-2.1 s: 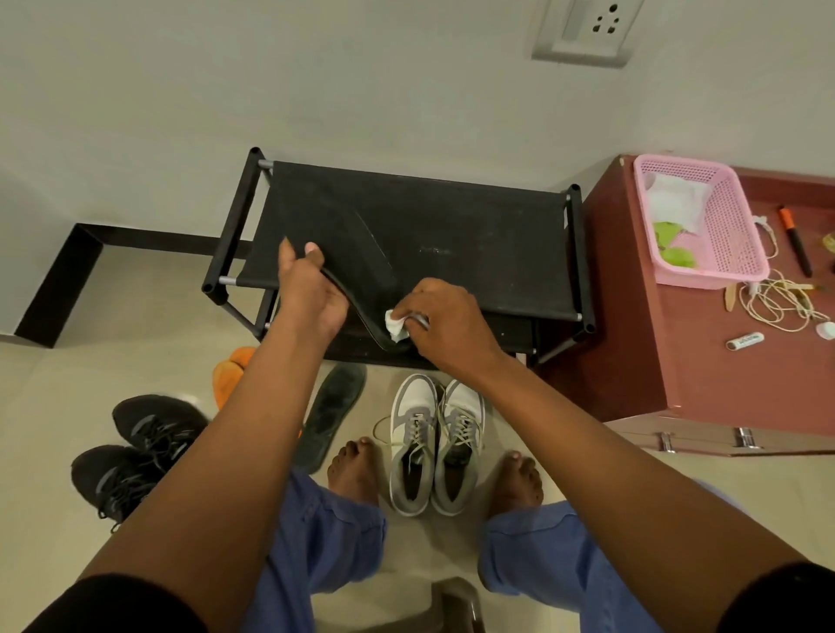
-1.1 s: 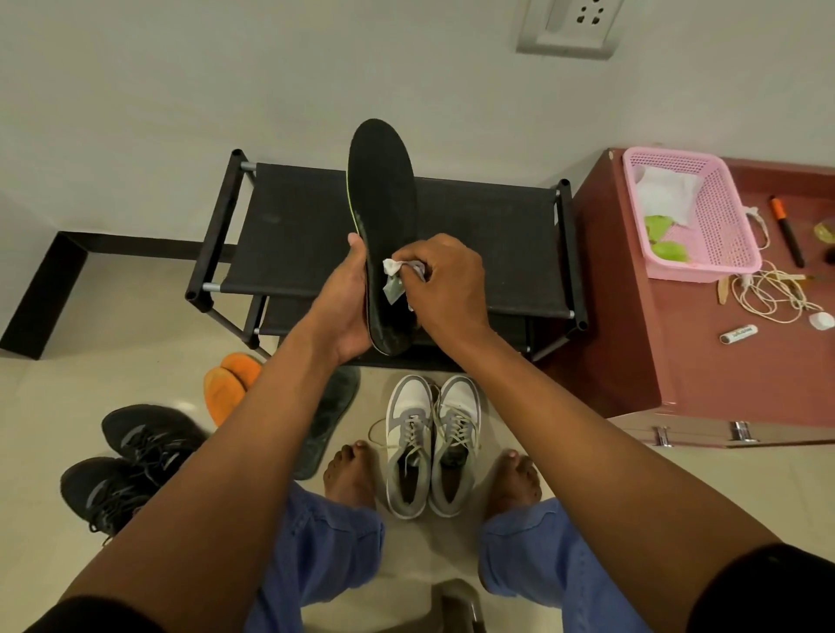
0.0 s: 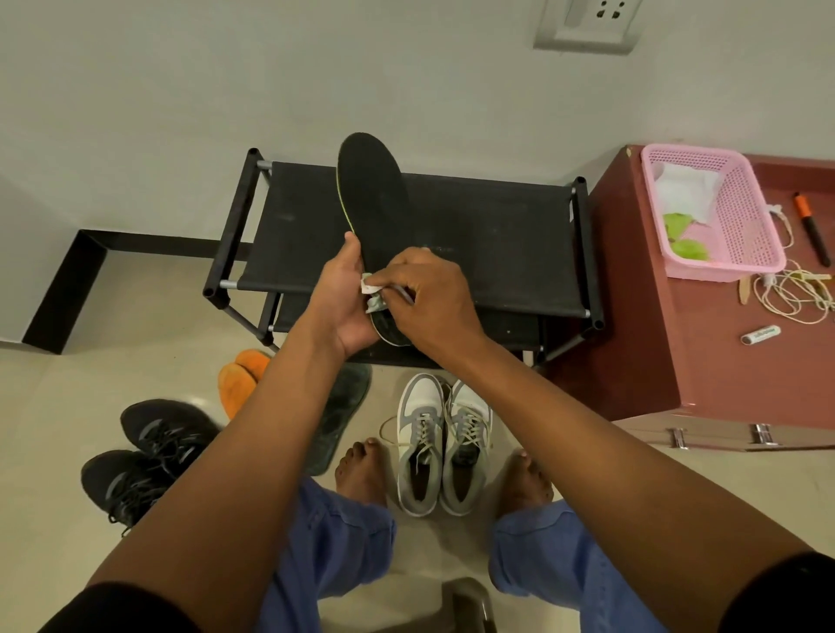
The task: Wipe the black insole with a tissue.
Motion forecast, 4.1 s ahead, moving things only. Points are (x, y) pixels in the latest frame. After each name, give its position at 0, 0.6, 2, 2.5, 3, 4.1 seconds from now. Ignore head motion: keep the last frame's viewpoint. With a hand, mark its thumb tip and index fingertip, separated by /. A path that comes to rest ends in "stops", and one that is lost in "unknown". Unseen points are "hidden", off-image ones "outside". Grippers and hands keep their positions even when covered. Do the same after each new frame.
black insole: (381, 238) (337, 232) (391, 229) (455, 272) (423, 258) (445, 277)
crumpled white tissue: (374, 292) (393, 301) (393, 287) (491, 216) (431, 246) (494, 220)
left hand: (349, 234)/(413, 249) (305, 233)/(368, 225) (359, 235)/(429, 252) (424, 260)/(467, 292) (397, 245)/(447, 267) (419, 259)/(459, 293)
right hand: (385, 289)/(374, 276) (403, 292)/(397, 284) (404, 275)/(394, 272) (505, 209)/(495, 204) (443, 241)/(435, 231) (510, 222)/(500, 213)

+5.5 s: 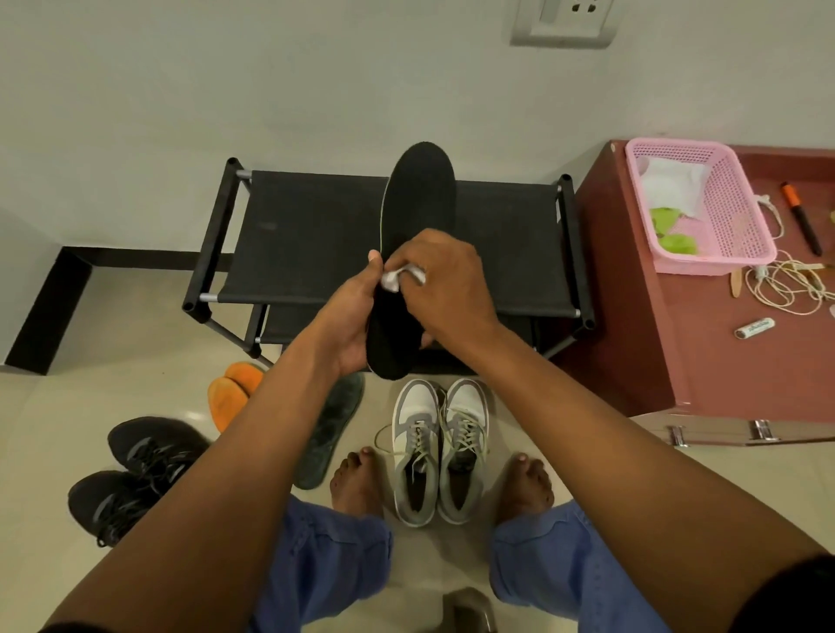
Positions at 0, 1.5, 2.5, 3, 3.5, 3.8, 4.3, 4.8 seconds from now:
black insole: (404, 255) (304, 294) (347, 429) (357, 427) stops
black insole: (329, 428) (329, 428) (329, 428) (330, 416) (330, 432) (292, 433) (333, 364) (407, 295)
crumpled white tissue: (395, 278) (325, 353) (378, 427) (373, 423) (364, 411) (349, 403) (383, 325) (409, 267)
left hand: (375, 253)/(426, 277) (282, 275)/(338, 294) (350, 437)/(356, 436) (336, 441)/(309, 411) (336, 430)/(331, 436) (290, 444)/(299, 440) (300, 320)/(359, 368) (377, 259)/(449, 284)
right hand: (403, 268)/(390, 268) (343, 345)/(325, 345) (384, 430)/(375, 430) (380, 424)/(371, 420) (369, 413)/(361, 408) (354, 402)/(348, 397) (400, 327)/(382, 319) (424, 255)/(413, 262)

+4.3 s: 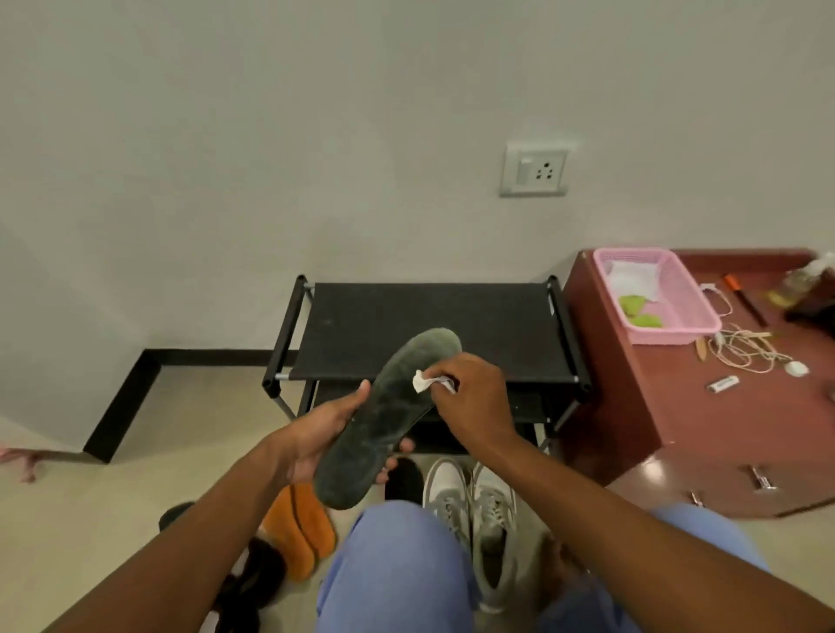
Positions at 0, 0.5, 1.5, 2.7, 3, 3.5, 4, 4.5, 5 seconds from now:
black insole: (385, 418) (440, 359) (444, 361) (386, 331) (378, 327) (440, 343) (426, 335) (375, 322) (408, 321)
crumpled white tissue: (425, 381) (444, 336) (447, 325) (405, 399) (420, 388) (453, 341) (432, 361) (410, 384) (415, 366)
left hand: (368, 378)/(407, 417) (424, 331)/(472, 347) (431, 337)/(469, 348) (356, 321)/(411, 317) (348, 321)/(399, 315) (415, 324)/(461, 334) (397, 320)/(447, 332) (341, 322)/(393, 312) (379, 319)/(431, 322)
right hand: (437, 383)/(425, 377) (454, 327)/(447, 333) (457, 322)/(449, 315) (404, 395)/(397, 388) (424, 389)/(421, 381) (463, 339)/(457, 333) (436, 357)/(432, 351) (412, 381)/(406, 373) (422, 360)/(416, 355)

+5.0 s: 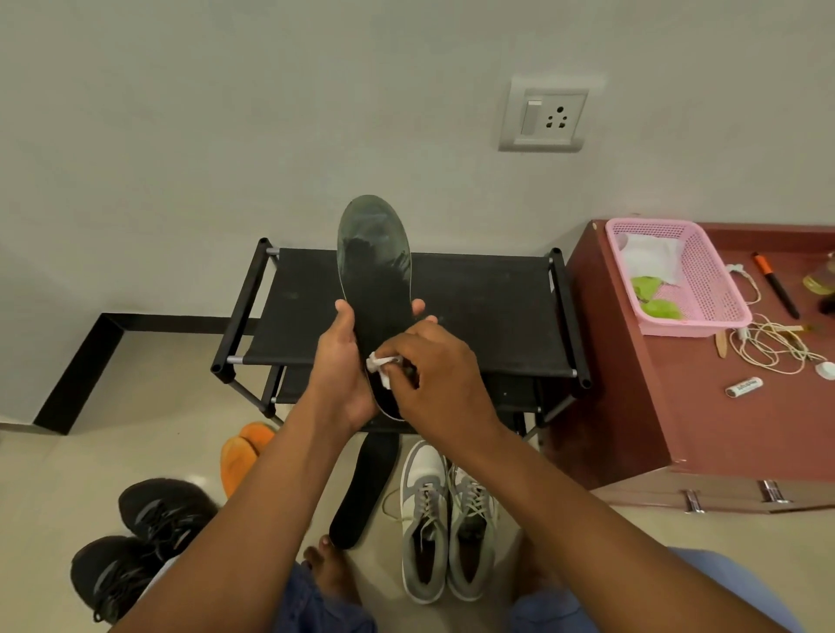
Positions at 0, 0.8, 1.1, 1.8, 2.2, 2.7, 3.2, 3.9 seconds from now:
black insole: (380, 303) (434, 344) (432, 345) (387, 329) (414, 359) (435, 373) (439, 383) (412, 368)
crumpled white tissue: (380, 365) (483, 297) (468, 305) (378, 383) (400, 340) (455, 295) (500, 278) (418, 324)
left hand: (338, 303)/(405, 307) (402, 313)/(454, 345) (401, 315)/(451, 340) (335, 292)/(406, 306) (385, 307)/(443, 320) (428, 320)/(470, 342) (435, 330)/(469, 344) (405, 315)/(445, 330)
right hand: (389, 358)/(381, 352) (491, 294)/(486, 287) (477, 304)/(470, 294) (387, 380)/(379, 373) (409, 330)/(404, 324) (466, 291)/(463, 286) (503, 276)/(505, 266) (422, 316)/(423, 309)

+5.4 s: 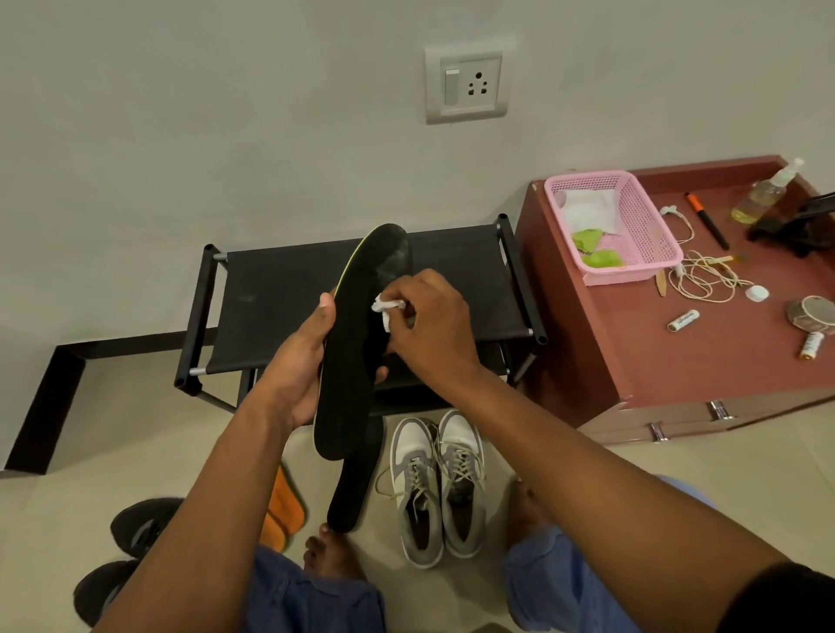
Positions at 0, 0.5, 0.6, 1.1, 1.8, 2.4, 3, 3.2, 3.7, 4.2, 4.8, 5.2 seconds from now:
black insole: (355, 342) (378, 361) (376, 361) (351, 338) (369, 351) (368, 370) (373, 361) (365, 348) (362, 336) (348, 336) (282, 311) (356, 327)
crumpled white tissue: (385, 308) (433, 266) (429, 270) (350, 341) (424, 274) (399, 282) (436, 263) (437, 271) (425, 261) (359, 328) (300, 394) (352, 314)
left hand: (335, 297)/(380, 308) (363, 309)/(399, 315) (362, 309)/(398, 315) (329, 298)/(374, 314) (350, 303)/(388, 311) (366, 317)/(396, 328) (361, 311)/(396, 324) (343, 299)/(382, 307) (335, 293)/(371, 300) (317, 293)/(360, 301) (229, 293)/(293, 288) (319, 290)/(367, 298)
right hand: (391, 306)/(387, 300) (443, 262)/(436, 255) (437, 268)/(429, 260) (353, 333)/(348, 324) (432, 272)/(426, 266) (414, 278)/(400, 270) (445, 260)/(439, 253) (441, 264)/(437, 260) (435, 257)/(431, 248) (366, 323)/(356, 317) (310, 386)/(301, 380) (363, 310)/(356, 306)

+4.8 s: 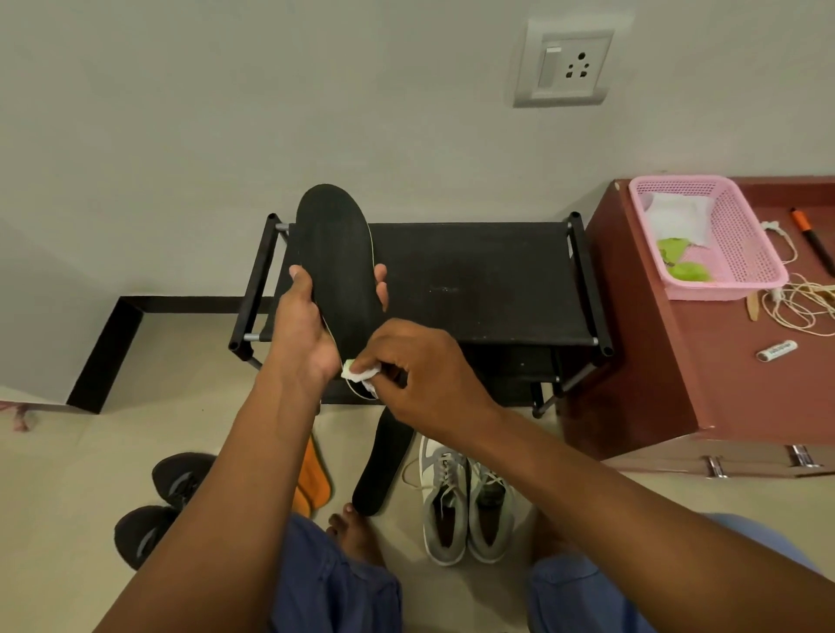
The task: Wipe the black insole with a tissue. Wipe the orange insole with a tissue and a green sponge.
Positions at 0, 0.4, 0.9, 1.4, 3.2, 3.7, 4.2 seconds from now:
black insole: (344, 287) (418, 313) (434, 339) (363, 406) (341, 445) stops
crumpled white tissue: (359, 375) (418, 299) (506, 250) (426, 346) (375, 452) (363, 449) (354, 443)
orange insole: (300, 500) (300, 500) (300, 500) (300, 500) (275, 459) (282, 458) (288, 458)
left hand: (297, 263)/(358, 265) (388, 269)/(434, 284) (429, 286)/(453, 310) (371, 366)/(384, 373) (288, 447)/(247, 448) unknown
right hand: (369, 368)/(361, 360) (430, 296)/(423, 291) (515, 250)/(512, 240) (430, 347)/(424, 336) (380, 449)/(374, 446) (369, 444)/(363, 443) (358, 440)/(354, 437)

